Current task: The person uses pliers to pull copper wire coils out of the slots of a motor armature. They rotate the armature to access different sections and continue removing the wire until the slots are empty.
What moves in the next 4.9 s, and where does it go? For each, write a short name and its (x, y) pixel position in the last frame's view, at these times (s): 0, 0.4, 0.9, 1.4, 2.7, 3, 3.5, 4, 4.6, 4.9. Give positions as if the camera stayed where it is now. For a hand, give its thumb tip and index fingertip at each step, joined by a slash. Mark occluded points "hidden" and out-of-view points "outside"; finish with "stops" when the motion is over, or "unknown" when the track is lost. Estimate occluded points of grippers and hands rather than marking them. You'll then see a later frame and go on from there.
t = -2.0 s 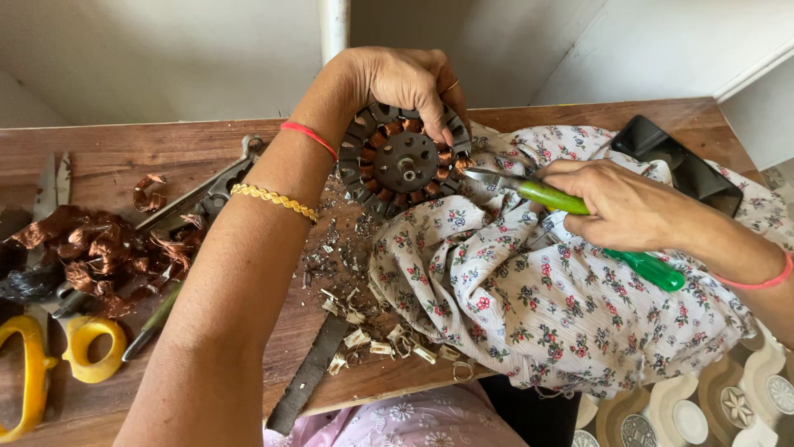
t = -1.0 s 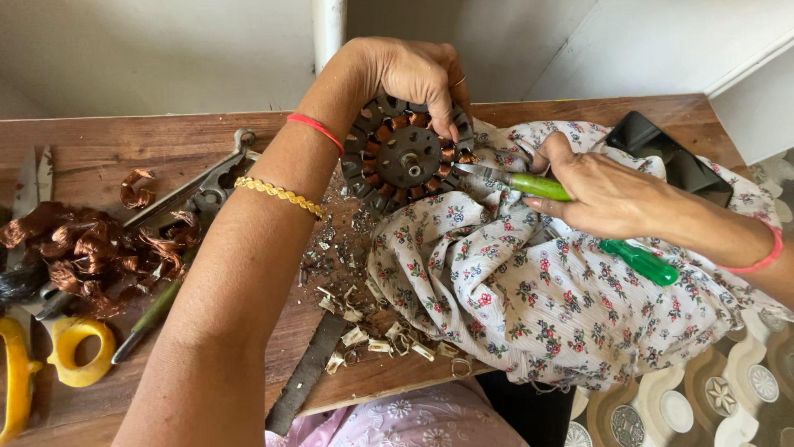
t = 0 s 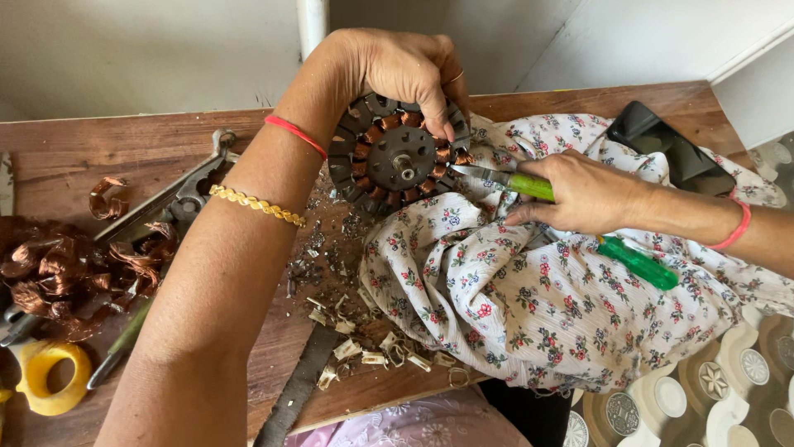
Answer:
round motor armature: (399, 153) (400, 152) (389, 153) (381, 149) (389, 168) (399, 160) (406, 150) (405, 138) stops
green-handled cutting pliers: (514, 183) (513, 181) (506, 167) (550, 115) (540, 145) stops
left hand: (442, 137)/(459, 121) (441, 134)/(462, 116) (425, 136)/(442, 120) (408, 127)/(432, 106) (355, 96)/(359, 122) (361, 85)/(352, 74) (443, 186)/(369, 90) (445, 190)/(381, 83) (421, 178)/(359, 78) (434, 187)/(394, 102)
right hand: (504, 226)/(533, 204) (512, 225)/(532, 201) (519, 214)/(523, 208) (572, 139)/(578, 109) (424, 213)/(436, 188) (423, 209)/(448, 173) (417, 238)/(410, 194) (455, 223)/(465, 217) (446, 234)/(444, 170) (430, 223)/(435, 168)

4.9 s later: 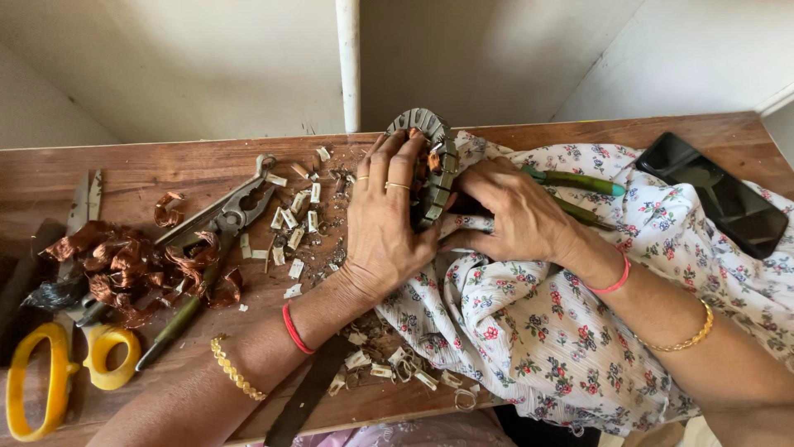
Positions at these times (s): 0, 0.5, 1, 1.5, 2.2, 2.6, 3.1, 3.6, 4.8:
round motor armature: (424, 164) (416, 168) (414, 170) (422, 166) (404, 173) (404, 173) (405, 173) (420, 170) (424, 181)
green-handled cutting pliers: (552, 185) (518, 173) (536, 184) (527, 184) (551, 189) (551, 189) (551, 189) (551, 189) (524, 187)
left hand: (452, 212)/(413, 130) (425, 194)/(421, 135) (421, 201)/(421, 142) (435, 186)/(422, 140) (407, 186)/(392, 149) (405, 189)/(392, 153) (400, 188)/(392, 153) (425, 187)/(399, 155) (431, 200)/(412, 166)
right hand: (448, 247)/(455, 193) (502, 188)/(516, 165) (542, 209)/(544, 173) (556, 224)/(548, 182) (411, 184)/(421, 171) (409, 184)/(416, 176) (415, 184)/(431, 175) (567, 176)/(559, 157) (569, 224)/(556, 190)

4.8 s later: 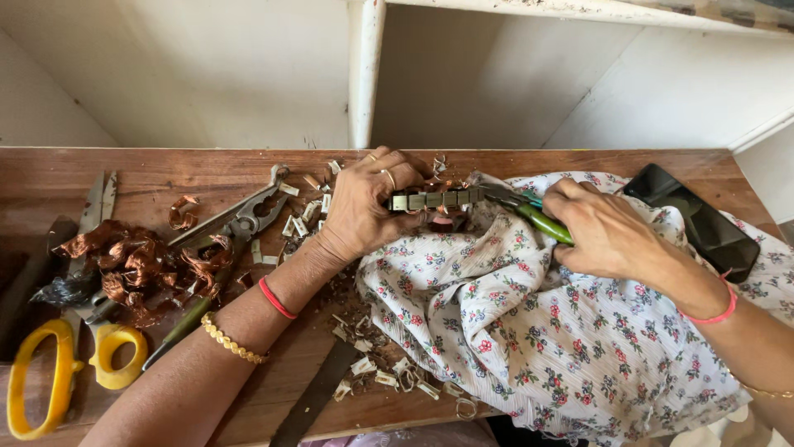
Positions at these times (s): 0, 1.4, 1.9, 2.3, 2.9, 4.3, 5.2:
green-handled cutting pliers: (527, 209) (512, 244) (512, 244) (523, 217) (522, 212) (517, 227) (514, 230)
left hand: (442, 216)/(426, 184) (423, 217)/(418, 185) (422, 218)/(418, 183) (430, 213)/(417, 192) (430, 218)/(416, 201) (434, 210)/(420, 190) (433, 211)/(422, 195)
right hand: (566, 246)/(555, 214) (555, 292)/(558, 250) (576, 299)/(577, 263) (609, 244)/(563, 213) (575, 215)/(562, 202) (595, 272)/(569, 228) (544, 222)/(542, 207)

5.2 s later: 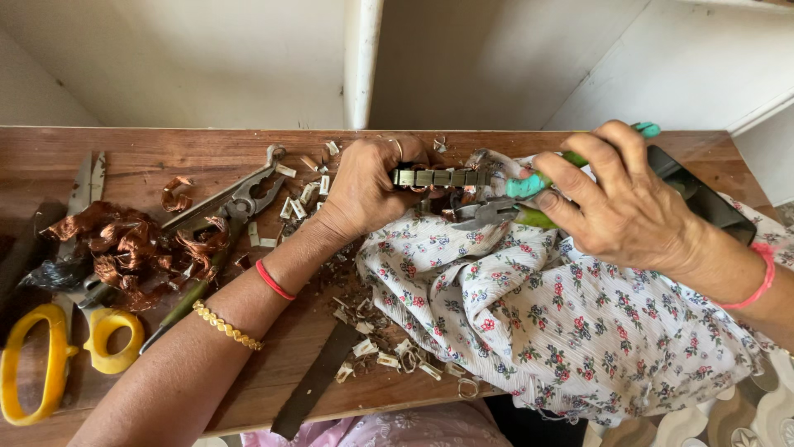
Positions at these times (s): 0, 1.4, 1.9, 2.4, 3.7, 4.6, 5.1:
round motor armature: (440, 178) (444, 178) (445, 178) (450, 177) (447, 120) (445, 145) (452, 150)
green-handled cutting pliers: (521, 202) (556, 194) (567, 183) (548, 184) (544, 106) (554, 144) (549, 196)
copper wire coil: hidden (462, 198) (462, 198) (462, 198) (465, 127) (468, 153) (467, 189)
left hand: (437, 188)/(425, 172) (427, 186)/(429, 170) (425, 186)/(423, 173) (436, 186)/(428, 171) (446, 146)/(434, 120) (450, 166)/(426, 140) (455, 165)/(435, 138)
right hand: (549, 198)/(547, 184) (593, 186)/(591, 184) (599, 184)/(594, 156) (579, 177)/(581, 140) (583, 108)/(593, 79) (632, 161)/(574, 147) (630, 201)/(556, 192)

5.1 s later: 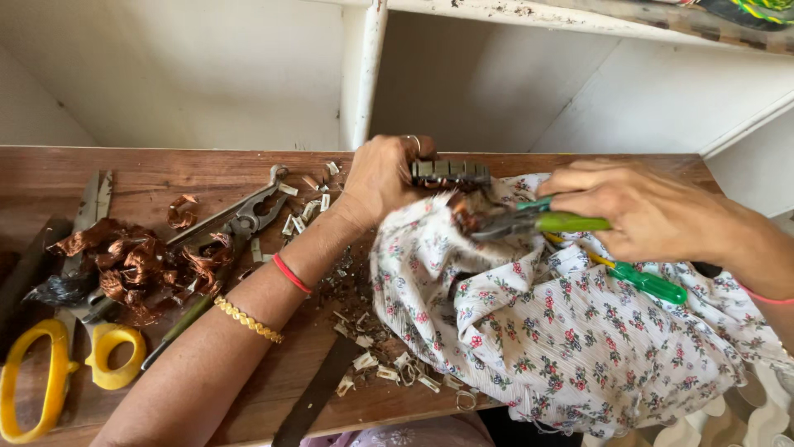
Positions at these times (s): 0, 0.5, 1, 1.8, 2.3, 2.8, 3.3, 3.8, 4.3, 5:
round motor armature: (447, 175) (435, 196) (435, 196) (435, 196) (435, 196) (432, 161) (403, 144) (395, 146) (422, 180) (422, 186)
green-handled cutting pliers: (538, 217) (509, 175) (499, 172) (501, 163) (501, 164) (525, 152) (464, 276) (493, 261) (604, 173) (532, 155)
copper wire coil: (462, 211) (468, 133) (434, 128) hidden hidden hidden hidden hidden hidden hidden
left hand: (449, 189)/(430, 164) (433, 172)/(431, 111) (461, 151)/(442, 136) (174, 256)/(176, 271) (375, 235)/(373, 159) (439, 180)/(415, 159) (400, 160)/(394, 128) (391, 157)/(385, 126) (412, 177)/(407, 160) (412, 186)/(402, 160)
right hand: (613, 221)/(545, 213) (527, 191)/(517, 167) (527, 193)/(515, 170) (521, 198)/(518, 169) (520, 197)/(517, 167) (515, 174)/(522, 155) (464, 295)/(474, 268) (519, 253)/(509, 252) (581, 208)/(613, 189) (547, 178)/(556, 168)

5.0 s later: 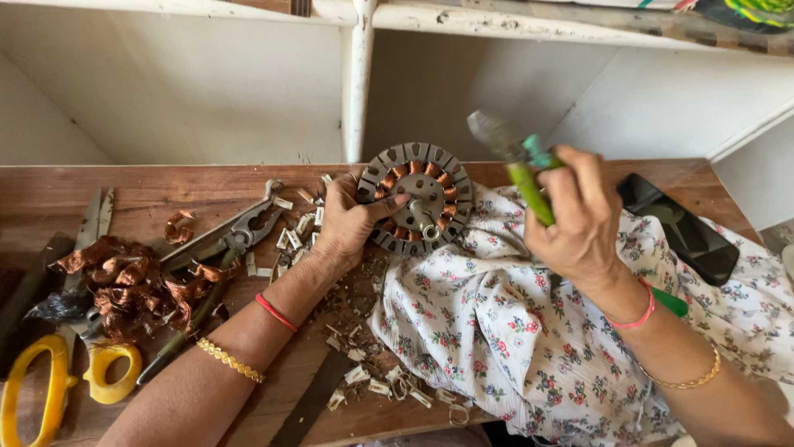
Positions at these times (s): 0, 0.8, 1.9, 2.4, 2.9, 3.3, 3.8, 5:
round motor armature: (416, 199) (413, 196) (417, 194) (415, 191) (442, 189) (450, 184) (464, 188) (450, 186)
green-handled cutting pliers: (524, 168) (522, 163) (507, 171) (500, 178) (518, 160) (521, 157) (514, 162) (512, 177)
left hand: (404, 201)/(394, 174) (402, 198)/(396, 170) (405, 213)/(399, 187) (403, 211)/(399, 186) (446, 210)/(412, 186) (441, 205)/(414, 162) (450, 206)/(437, 177) (453, 203)/(431, 174)
right hand: (540, 191)/(548, 181) (524, 182)/(540, 175) (518, 206)/(526, 187) (512, 209)/(520, 189) (504, 194)/(528, 189) (510, 195)/(532, 184) (517, 202)/(527, 182) (536, 178)/(555, 163)

